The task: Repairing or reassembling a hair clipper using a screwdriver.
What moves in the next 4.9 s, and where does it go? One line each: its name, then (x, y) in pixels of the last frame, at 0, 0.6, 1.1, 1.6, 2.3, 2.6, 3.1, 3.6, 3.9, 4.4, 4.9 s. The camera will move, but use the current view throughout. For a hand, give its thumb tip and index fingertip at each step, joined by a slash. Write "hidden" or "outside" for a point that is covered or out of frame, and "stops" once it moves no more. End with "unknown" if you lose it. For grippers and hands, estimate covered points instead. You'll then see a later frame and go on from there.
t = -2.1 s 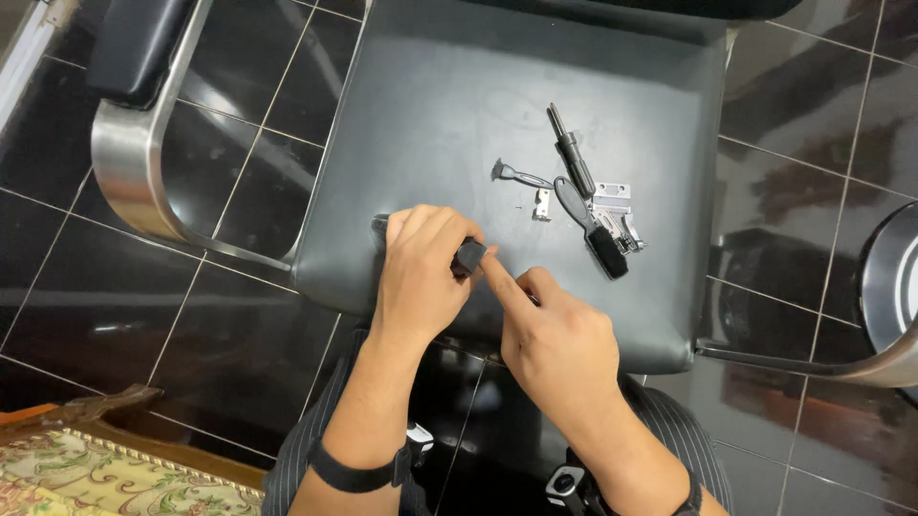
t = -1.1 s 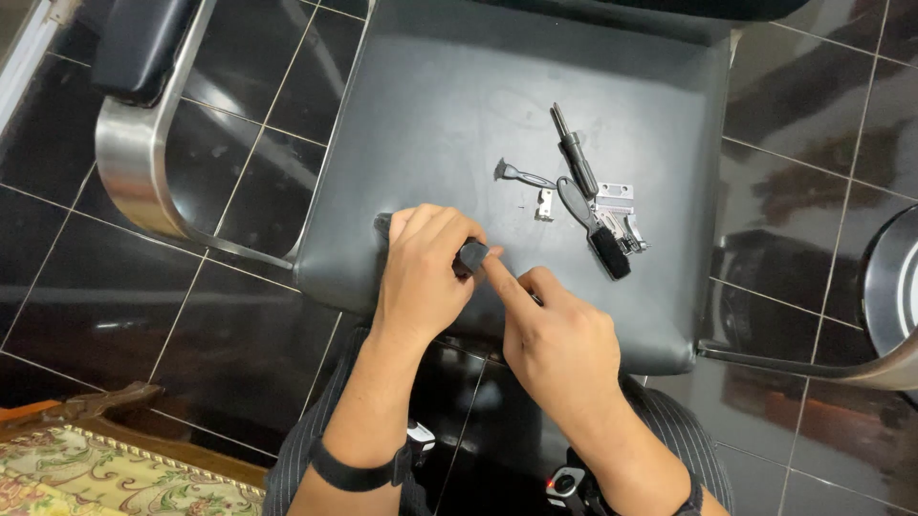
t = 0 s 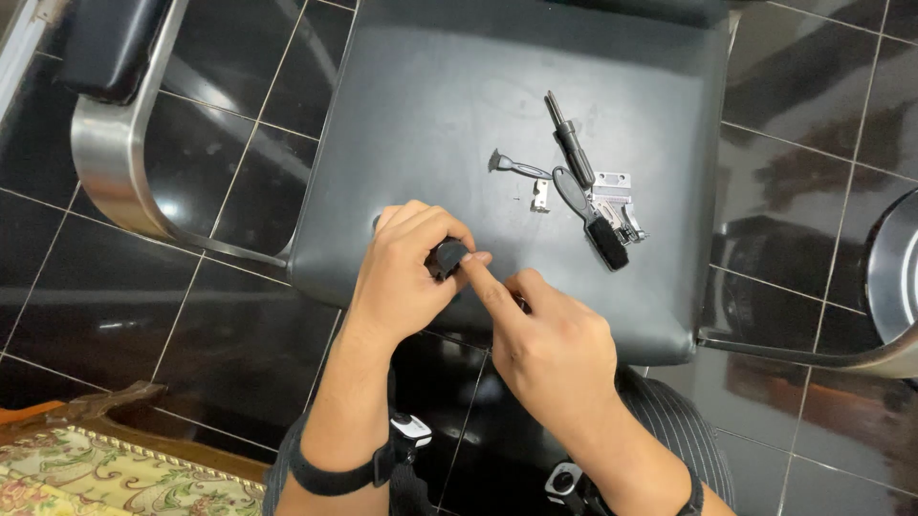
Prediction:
red-handled screwdriver: (521, 302) (520, 303) (520, 301) (521, 302) (523, 300) (511, 291) (491, 276) (472, 261) (472, 261) (473, 263) (479, 265)

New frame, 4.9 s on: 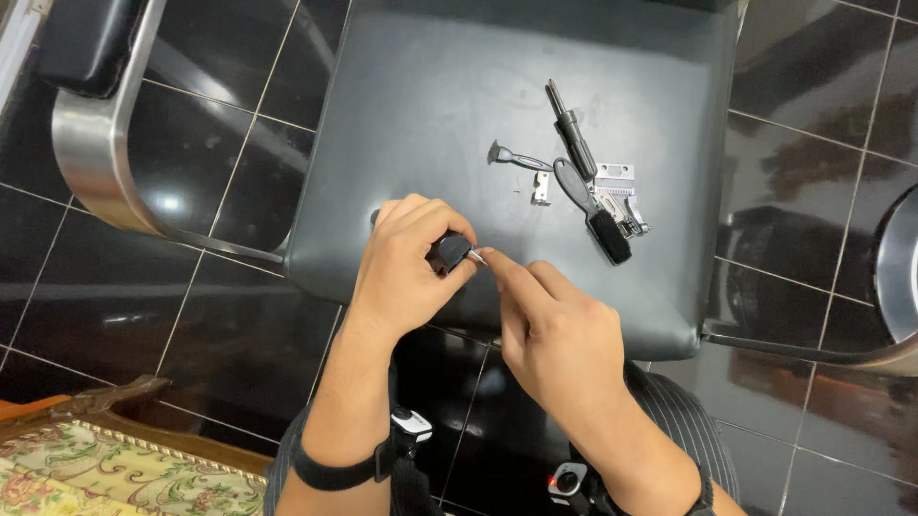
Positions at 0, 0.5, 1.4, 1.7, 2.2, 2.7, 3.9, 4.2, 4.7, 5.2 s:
black hair clipper body: (445, 252) (442, 256) (436, 257) (435, 257) (438, 259) (439, 259) (440, 260) (438, 258) (443, 250) (463, 233)
red-handled screwdriver: (479, 259) (481, 260) (479, 267) (480, 267) (481, 269) (481, 268) (483, 265) (489, 268) (518, 271) (539, 273)
left hand: (480, 260)/(464, 245) (476, 270)/(462, 250) (459, 264)/(455, 252) (457, 264)/(454, 253) (462, 269)/(457, 254) (463, 267)/(457, 255) (465, 271)/(459, 253) (462, 268)/(459, 249) (470, 251)/(463, 235) (479, 261)/(497, 198)
right hand: (504, 287)/(485, 248) (506, 288)/(487, 250) (499, 290)/(483, 256) (498, 291)/(486, 260) (502, 292)/(485, 261) (502, 289)/(486, 261) (501, 287)/(487, 257) (509, 300)/(491, 256) (523, 248)/(496, 262) (535, 218)/(500, 220)

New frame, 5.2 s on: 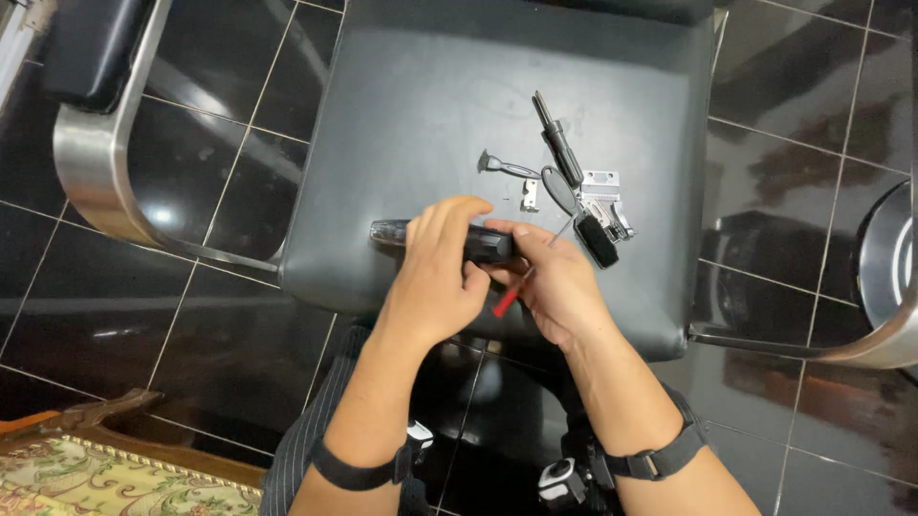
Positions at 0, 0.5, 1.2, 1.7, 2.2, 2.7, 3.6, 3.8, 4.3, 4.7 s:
black hair clipper body: (452, 239) (460, 227) (450, 242) (443, 231) (441, 228) (442, 231) (452, 257) (466, 263) stops
red-handled screwdriver: (526, 278) (533, 278) (534, 276) (531, 266) (547, 262) (548, 266) (551, 274) (546, 285) (548, 282) (547, 274)
left hand: (467, 267)/(484, 205) (470, 253)/(457, 209) (492, 252)/(479, 237) (481, 241)/(468, 231) (479, 241)/(463, 238) (480, 242)/(465, 227) (491, 254)/(467, 239) (494, 260)/(474, 239) (483, 260)/(474, 239) (492, 255)/(477, 246)
right hand: (521, 225)/(487, 227) (532, 229)/(499, 227) (509, 245)/(493, 231) (514, 228)/(505, 219) (543, 212)/(528, 206) (518, 237)/(527, 223) (507, 234)/(505, 238) (505, 240)/(499, 241) stops

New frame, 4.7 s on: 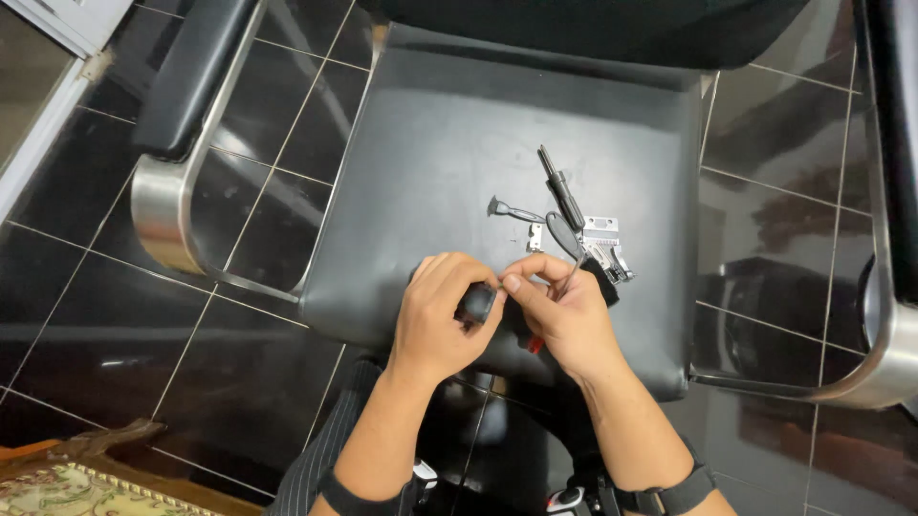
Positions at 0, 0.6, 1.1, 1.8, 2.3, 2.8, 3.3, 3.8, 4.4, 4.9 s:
black hair clipper body: (473, 302) (472, 305) (474, 306) (472, 308) (468, 295) (436, 284) (446, 286) (424, 274) (444, 283) (450, 286)
red-handled screwdriver: (552, 311) (550, 313) (550, 316) (547, 316) (529, 314) (543, 277) (528, 260) (520, 269) (588, 260) (546, 285)
left hand: (502, 291)/(489, 283) (500, 292)/(487, 283) (501, 292)/(488, 283) (498, 295)/(485, 287) (496, 282)/(484, 276) (470, 267)/(458, 264) (476, 272)/(463, 267) (455, 262)/(445, 260) (474, 270)/(462, 267) (480, 278)/(469, 269)
right hand: (510, 278)/(506, 285) (508, 284)/(504, 288) (507, 284)/(507, 289) (508, 283)/(506, 293) (556, 241)/(509, 246) (542, 264)/(518, 235) (528, 273)/(521, 242) (527, 347)/(510, 240) (595, 254)/(571, 258) (535, 277)/(516, 281)

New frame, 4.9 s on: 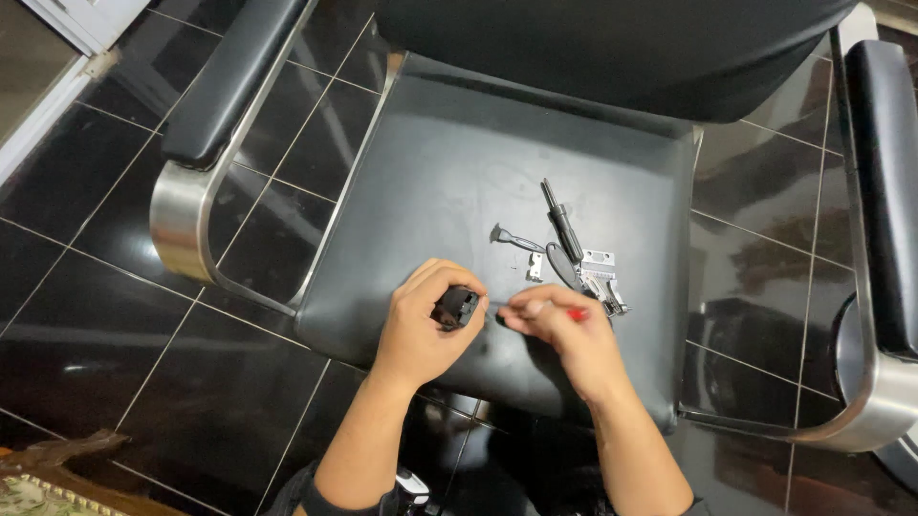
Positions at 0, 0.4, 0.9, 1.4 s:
red-handled screwdriver: (545, 310) (538, 322) (529, 311) (532, 326)
right hand: (535, 302)/(516, 305) (526, 322)/(535, 316) (531, 318)/(514, 292) (536, 332)/(505, 295)

